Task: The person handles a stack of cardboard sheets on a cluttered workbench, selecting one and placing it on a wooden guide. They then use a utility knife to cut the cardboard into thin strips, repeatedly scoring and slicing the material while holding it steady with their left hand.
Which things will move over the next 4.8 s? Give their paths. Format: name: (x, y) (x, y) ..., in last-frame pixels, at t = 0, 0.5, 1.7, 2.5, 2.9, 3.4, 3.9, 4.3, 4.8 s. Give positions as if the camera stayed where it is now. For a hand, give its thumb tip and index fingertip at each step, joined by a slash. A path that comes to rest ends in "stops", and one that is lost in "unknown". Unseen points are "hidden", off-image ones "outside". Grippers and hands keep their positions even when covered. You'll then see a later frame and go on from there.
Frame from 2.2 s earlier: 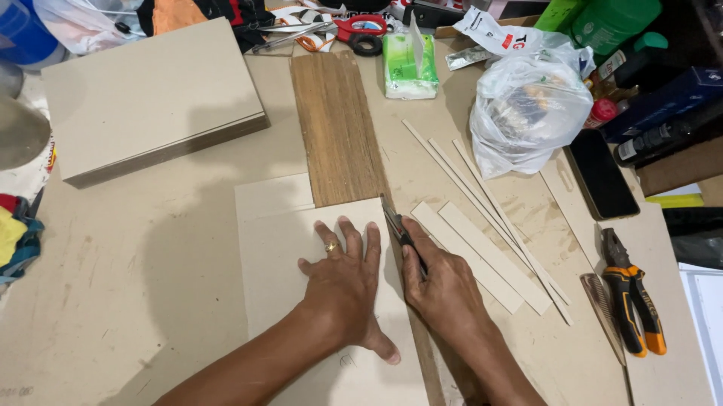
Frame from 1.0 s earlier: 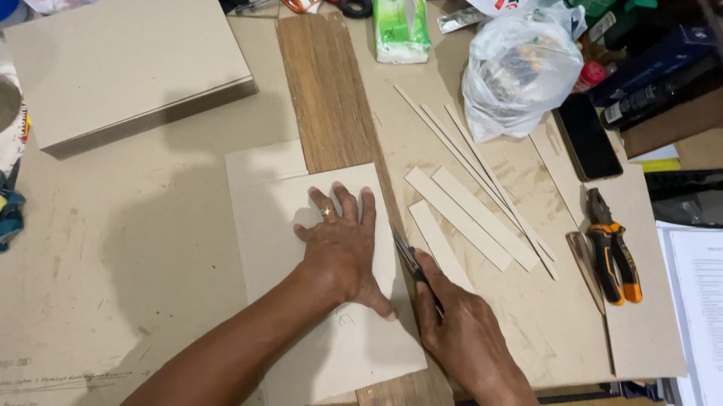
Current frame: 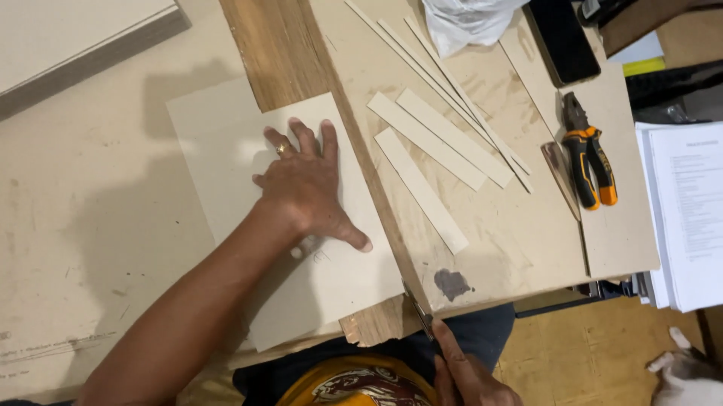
black utility knife: (429, 327) (456, 321) (361, 135) (366, 139) (375, 164) (399, 235) (423, 306) (429, 336) (429, 241)
right hand: (435, 363)/(433, 322) (454, 349)/(458, 313) (365, 155)/(364, 116) (371, 151)/(368, 114) (382, 185)/(375, 142) (405, 259)/(403, 216) (428, 335)/(426, 299) (431, 371)/(433, 329) (435, 266)/(440, 232)

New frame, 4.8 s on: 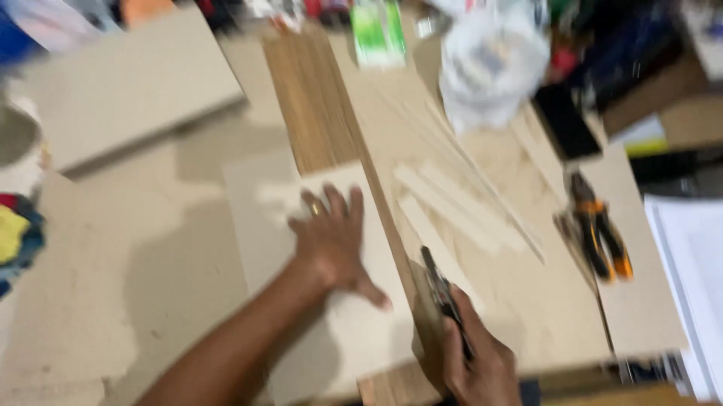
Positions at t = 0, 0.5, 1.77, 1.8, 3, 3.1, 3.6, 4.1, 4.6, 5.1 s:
black utility knife: (445, 299) (384, 199) (386, 194) (387, 193) (430, 327) (438, 352) (449, 403) (451, 309) (385, 201) (385, 202)
right hand: (450, 325)/(455, 291) (388, 215)/(389, 182) (389, 206)/(386, 175) (389, 205)/(387, 175) (435, 355)/(435, 307) (440, 379)/(440, 330) outside/(452, 389) (457, 335)/(462, 298) (389, 218)/(390, 185) (388, 218)/(389, 185)

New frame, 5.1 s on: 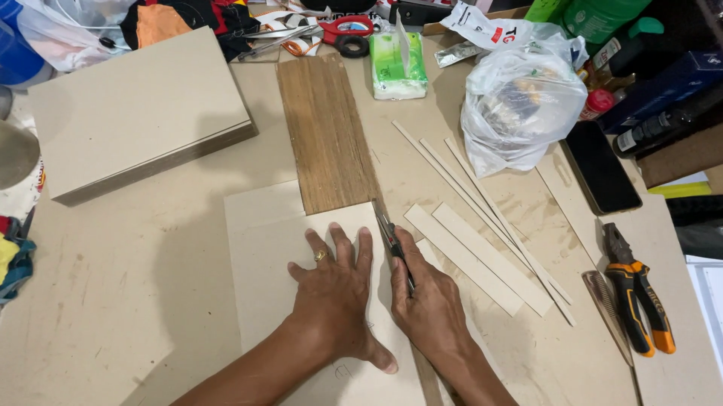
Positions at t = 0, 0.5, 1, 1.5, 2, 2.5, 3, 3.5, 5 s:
black utility knife: (394, 246) (396, 245) (396, 244) (405, 279) (436, 405) outside (454, 355) (397, 245) (403, 282)
right hand: (397, 265)/(400, 228) (398, 263)/(401, 227) (399, 262)/(399, 225) (409, 301)/(408, 257) outside/(439, 379) outside (455, 389)/(464, 345) (398, 269)/(402, 230) (407, 307)/(409, 261)

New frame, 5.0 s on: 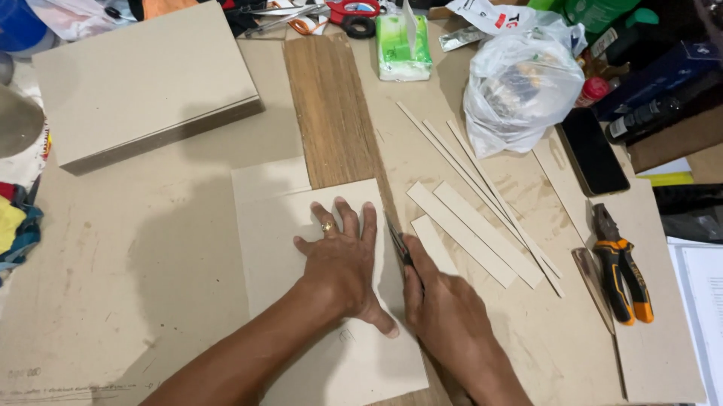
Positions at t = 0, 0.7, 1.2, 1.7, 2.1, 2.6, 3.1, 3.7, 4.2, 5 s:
black utility knife: (404, 254) (432, 369) outside outside (409, 240) (399, 223) (398, 221) (403, 222) (413, 267) (445, 405)
right hand: (408, 276)/(410, 234) (430, 395)/(435, 346) outside outside/(499, 403) (412, 263)/(415, 223) (401, 241)/(404, 206) (401, 241)/(404, 205) (404, 235)/(402, 200) (416, 291)/(418, 247) outside/(453, 398)

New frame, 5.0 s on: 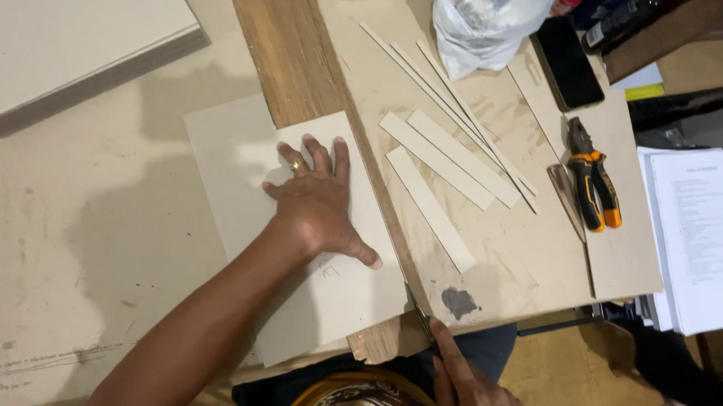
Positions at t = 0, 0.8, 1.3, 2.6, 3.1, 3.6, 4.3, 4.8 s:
black utility knife: (428, 327) (445, 272) (371, 160) (376, 176) (403, 251) (426, 333) (470, 325) (379, 160)
right hand: (435, 364)/(434, 319) (451, 298)/(456, 260) (373, 179)/(375, 138) (381, 197)/(378, 156) (406, 275)/(404, 230) (435, 362)/(434, 324) (472, 353)/(478, 309) (382, 182)/(385, 140)

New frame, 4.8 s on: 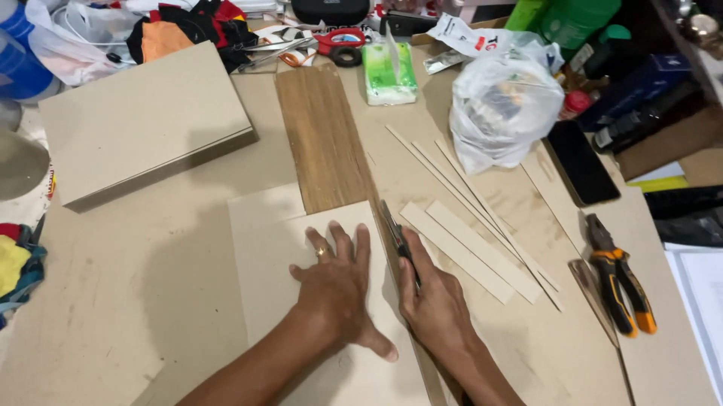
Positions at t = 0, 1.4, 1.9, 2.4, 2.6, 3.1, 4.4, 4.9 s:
black utility knife: (401, 246) (396, 265) (419, 343) outside outside (480, 383) (390, 242) (391, 252)
right hand: (403, 267)/(407, 228) (399, 286)/(400, 246) (423, 374)/(424, 323) outside outside outside/(486, 372) (393, 262)/(393, 225) (392, 267)/(394, 228)

